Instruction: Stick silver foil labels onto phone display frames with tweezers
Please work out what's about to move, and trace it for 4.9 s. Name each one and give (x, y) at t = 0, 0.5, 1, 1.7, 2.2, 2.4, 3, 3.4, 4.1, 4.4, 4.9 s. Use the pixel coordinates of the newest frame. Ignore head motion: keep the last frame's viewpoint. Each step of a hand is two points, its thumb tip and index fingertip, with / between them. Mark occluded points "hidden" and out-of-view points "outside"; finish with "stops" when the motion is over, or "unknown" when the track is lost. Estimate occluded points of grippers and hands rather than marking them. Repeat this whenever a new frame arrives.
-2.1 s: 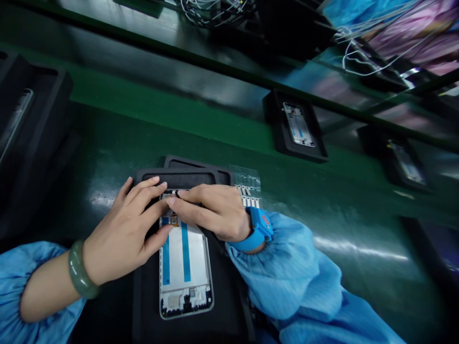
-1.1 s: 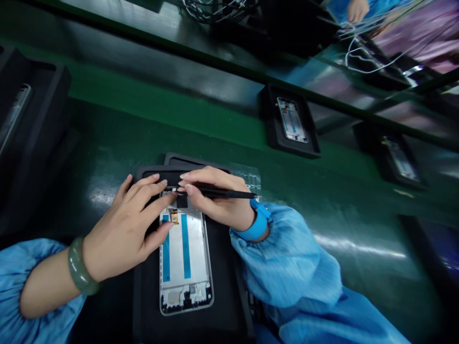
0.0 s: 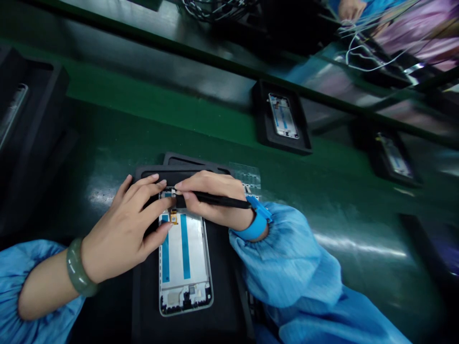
black tweezers: (214, 199) (214, 196) (213, 195) (213, 197) (223, 180) (218, 184) (210, 187) (203, 187) (211, 180) (211, 183) (206, 181)
left hand: (166, 222)/(175, 200) (165, 223)/(176, 201) (166, 222)/(175, 201) (166, 222)/(175, 201) (166, 222)/(176, 203) (166, 222)/(175, 197) (164, 199)/(167, 187) stops
right hand: (184, 193)/(176, 190) (182, 192)/(176, 188) (182, 192)/(175, 187) (181, 197)/(174, 190) (188, 183)/(189, 166) (187, 184)/(186, 172) (182, 186)/(180, 181) (178, 184)/(175, 180) (186, 174)/(182, 171) (185, 180)/(181, 175) (186, 176)/(180, 173)

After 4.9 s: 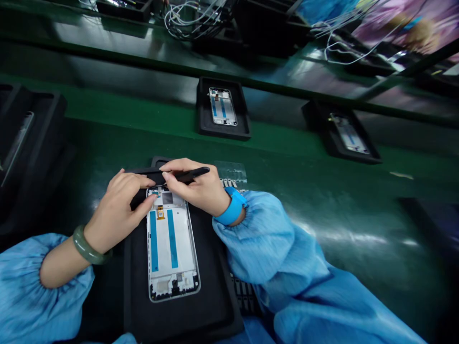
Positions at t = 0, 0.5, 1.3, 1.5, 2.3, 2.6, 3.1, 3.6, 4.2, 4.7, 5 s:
black tweezers: (185, 177) (192, 170) (216, 146) (199, 159) (203, 158) (224, 91) hidden hidden (230, 245) (267, 177) (252, 172)
black foam tray with phone frame: (176, 248) (176, 248) (176, 248) (174, 245) (170, 250) (151, 119) (90, 73) stops
black foam tray with phone frame: (223, 109) (223, 109) (223, 109) (223, 109) (223, 109) (223, 109) (190, 95) (187, 148) (181, 244) (174, 247) (174, 247)
left hand: (152, 197)/(154, 187) (151, 195)/(156, 187) (153, 202)/(159, 195) (155, 200)/(158, 189) (146, 189)/(152, 170) (60, 181)/(68, 153) (117, 191)/(121, 173) (117, 179)/(125, 167) (112, 185)/(118, 171) (223, 233)/(227, 205) (232, 210)/(228, 192)
right hand: (167, 174)/(162, 171) (170, 170)/(165, 167) (201, 140)/(192, 145) (192, 157)/(193, 155) (190, 168)/(196, 165) (203, 100)/(208, 107) (190, 80)/(199, 88) unknown

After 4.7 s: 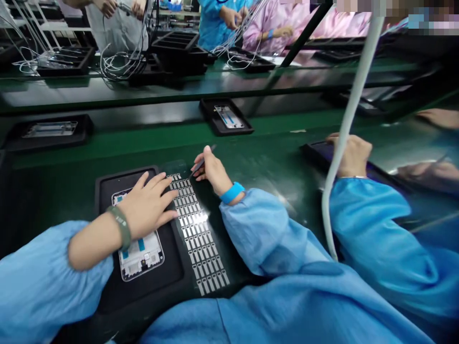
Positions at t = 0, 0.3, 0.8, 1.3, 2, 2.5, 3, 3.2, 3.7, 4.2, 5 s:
black tweezers: (202, 162) (193, 162) (198, 154) (144, 169) (149, 177) (147, 178) (147, 178) (147, 179) (151, 170) (143, 170) (140, 175)
silver foil label: hidden (179, 176) (177, 163) (120, 189) (123, 199) (124, 201) (123, 200) (124, 200) (127, 201) (126, 200) hidden
left hand: (177, 212)/(178, 192) (185, 195)/(183, 183) (168, 193)/(170, 183) (119, 192)/(123, 194) (118, 213)/(122, 204) (119, 212)/(122, 204) (119, 212)/(121, 204) (120, 214)/(125, 202) (121, 211)/(130, 200) stops
right hand: (206, 145)/(197, 161) (184, 159)/(189, 161) (189, 148)/(189, 152) (127, 174)/(131, 170) (129, 182)/(137, 183) (128, 184)/(135, 184) (127, 184)/(134, 185) (128, 184)/(135, 185) (129, 175)/(136, 176) (126, 177)/(131, 176) (124, 182)/(127, 180)

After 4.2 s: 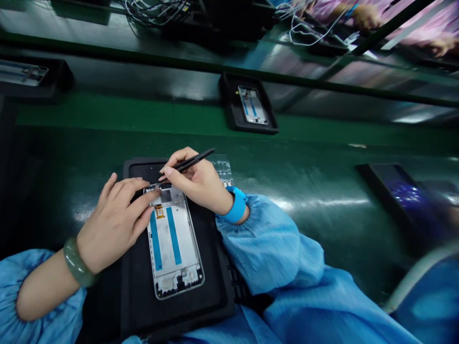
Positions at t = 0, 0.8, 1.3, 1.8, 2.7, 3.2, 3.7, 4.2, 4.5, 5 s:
black tweezers: (187, 164) (182, 170) (182, 174) (179, 176) (181, 175) (176, 177) (184, 170) (173, 183) (183, 170) (180, 173)
left hand: (150, 208)/(159, 192) (150, 208)/(159, 192) (150, 208)/(157, 191) (150, 208)/(158, 193) (158, 218)/(159, 192) stops
right hand: (165, 170)/(168, 168) (161, 177)/(163, 174) (164, 177)/(163, 175) (164, 177)/(159, 175) (159, 179)/(162, 178) (157, 179)/(159, 179) (164, 174)/(167, 173) (162, 179)/(160, 183) (164, 175)/(165, 177) (162, 175)/(164, 176)

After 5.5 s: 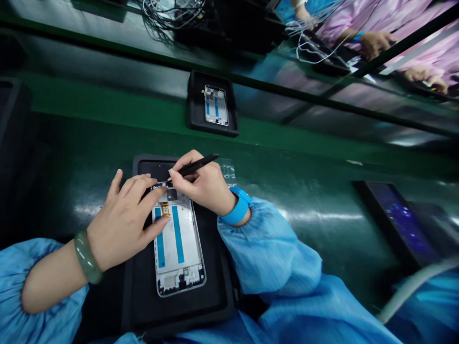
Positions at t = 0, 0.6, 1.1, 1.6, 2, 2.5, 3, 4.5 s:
black tweezers: (192, 167) (196, 163) (189, 158) (178, 83) (182, 113) (191, 181) outside (250, 178)
black foam tray with phone frame: (178, 242) (178, 242) (179, 245) (118, 82) (84, 62) stops
black foam tray with phone frame: (214, 104) (214, 104) (214, 104) (214, 104) (201, 92) (193, 160) (169, 244) (169, 244)
left hand: (165, 215)/(166, 190) (164, 215)/(166, 196) (161, 215)/(168, 195) (151, 205)/(160, 186) (154, 196)/(160, 180) (132, 172)/(129, 146) (130, 169)/(119, 137) (193, 200)/(185, 205)
right hand: (172, 172)/(175, 173) (176, 163)/(179, 164) (187, 159)/(185, 155) (176, 88)/(183, 96) (197, 130)/(197, 121) (205, 202)/(199, 194) outside/(204, 318) (224, 171)/(223, 171)

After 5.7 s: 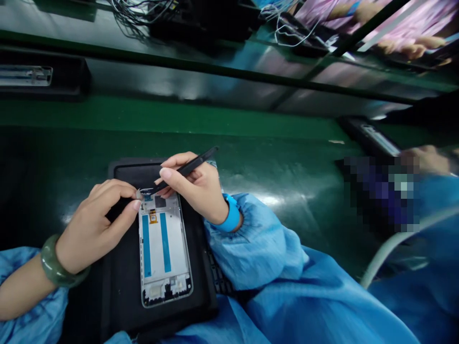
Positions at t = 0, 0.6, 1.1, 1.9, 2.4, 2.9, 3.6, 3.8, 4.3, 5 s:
black tweezers: (185, 170) (200, 156) (211, 149) (195, 157) (183, 165) (181, 168) (177, 178) (171, 186) (177, 162) (171, 168)
silver foil label: (140, 195) (163, 177) (175, 165) (164, 171) (148, 187) (144, 208) (141, 211) (138, 212) (145, 188) (146, 198)
left hand: (136, 206)/(139, 199) (149, 198)/(150, 187) (152, 188)/(152, 192) (147, 188)/(149, 192) (147, 193)/(143, 186) (138, 213)/(140, 210) (135, 219)/(140, 215) (135, 218)/(139, 212) (137, 219)/(138, 206) (140, 220)/(140, 205)
right hand: (159, 171)/(162, 167) (179, 150)/(178, 153) (194, 140)/(192, 145) (178, 149)/(180, 152) (163, 162)/(165, 162) (158, 170)/(160, 168) (156, 178)/(159, 179) (151, 191)/(153, 186) (159, 158)/(159, 158) (152, 169)/(152, 169)

